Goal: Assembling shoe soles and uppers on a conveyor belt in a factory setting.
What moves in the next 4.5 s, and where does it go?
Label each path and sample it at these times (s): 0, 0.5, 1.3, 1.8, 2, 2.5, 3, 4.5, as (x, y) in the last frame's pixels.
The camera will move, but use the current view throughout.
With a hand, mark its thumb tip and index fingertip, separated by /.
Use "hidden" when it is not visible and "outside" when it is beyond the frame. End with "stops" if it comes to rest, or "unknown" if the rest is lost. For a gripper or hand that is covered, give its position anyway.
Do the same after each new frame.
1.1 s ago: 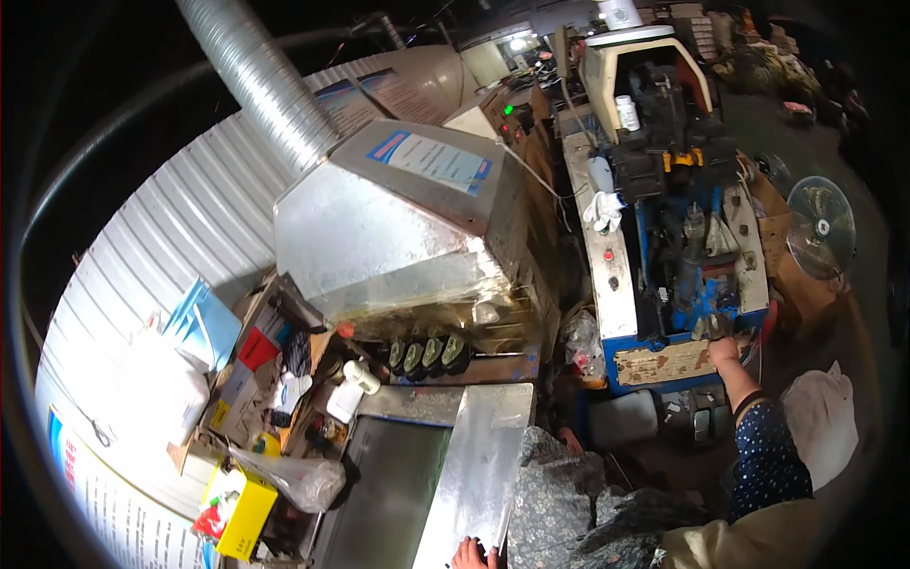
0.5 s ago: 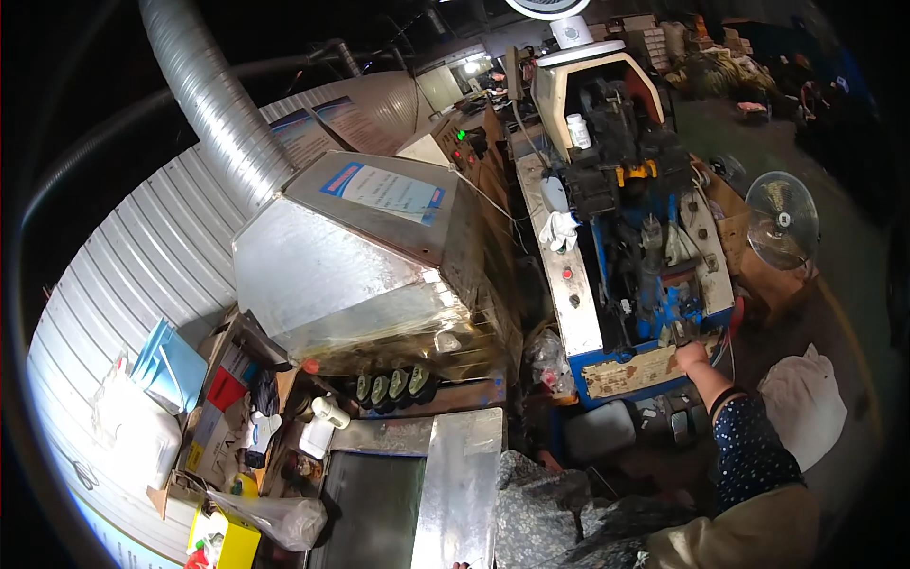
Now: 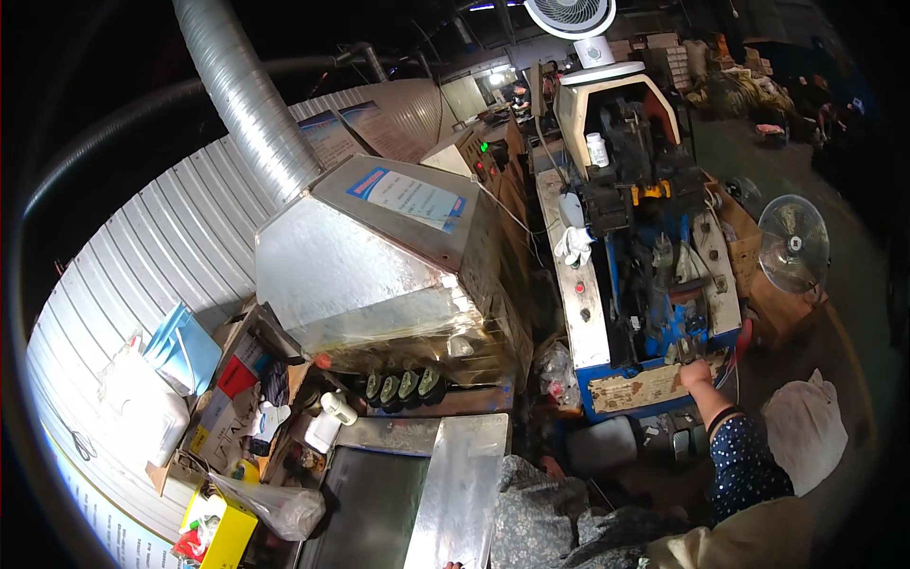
right hand: (685, 368)/(691, 370) (683, 370)/(689, 371) (686, 368)/(692, 370) (686, 369)/(693, 371) (689, 367)/(693, 368) (600, 361)/(598, 359) (574, 368)/(574, 369) (599, 352)/(602, 353)

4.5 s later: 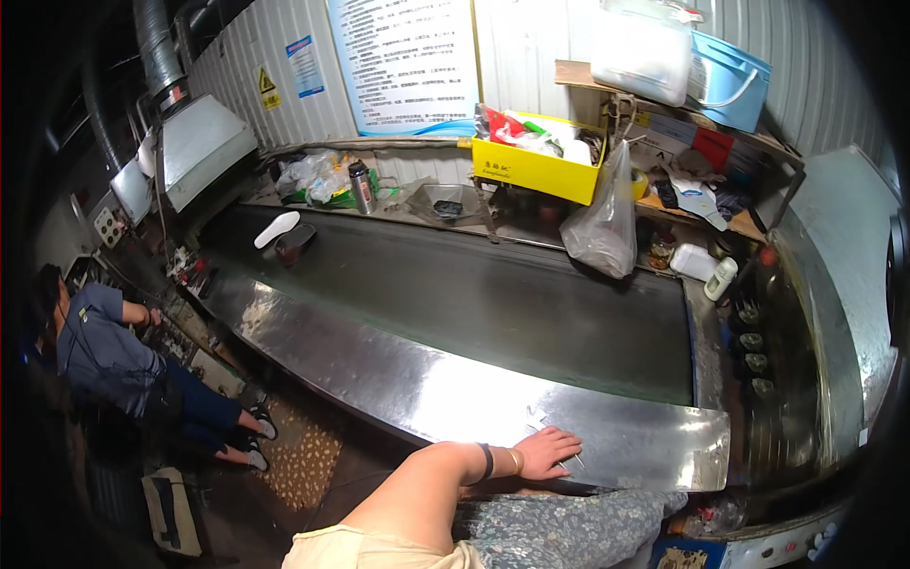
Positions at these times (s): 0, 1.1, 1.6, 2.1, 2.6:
left hand: (566, 470)/(577, 448) (556, 470)/(567, 447) (548, 454)/(562, 432) (539, 441)/(555, 420) (548, 452)/(562, 429)

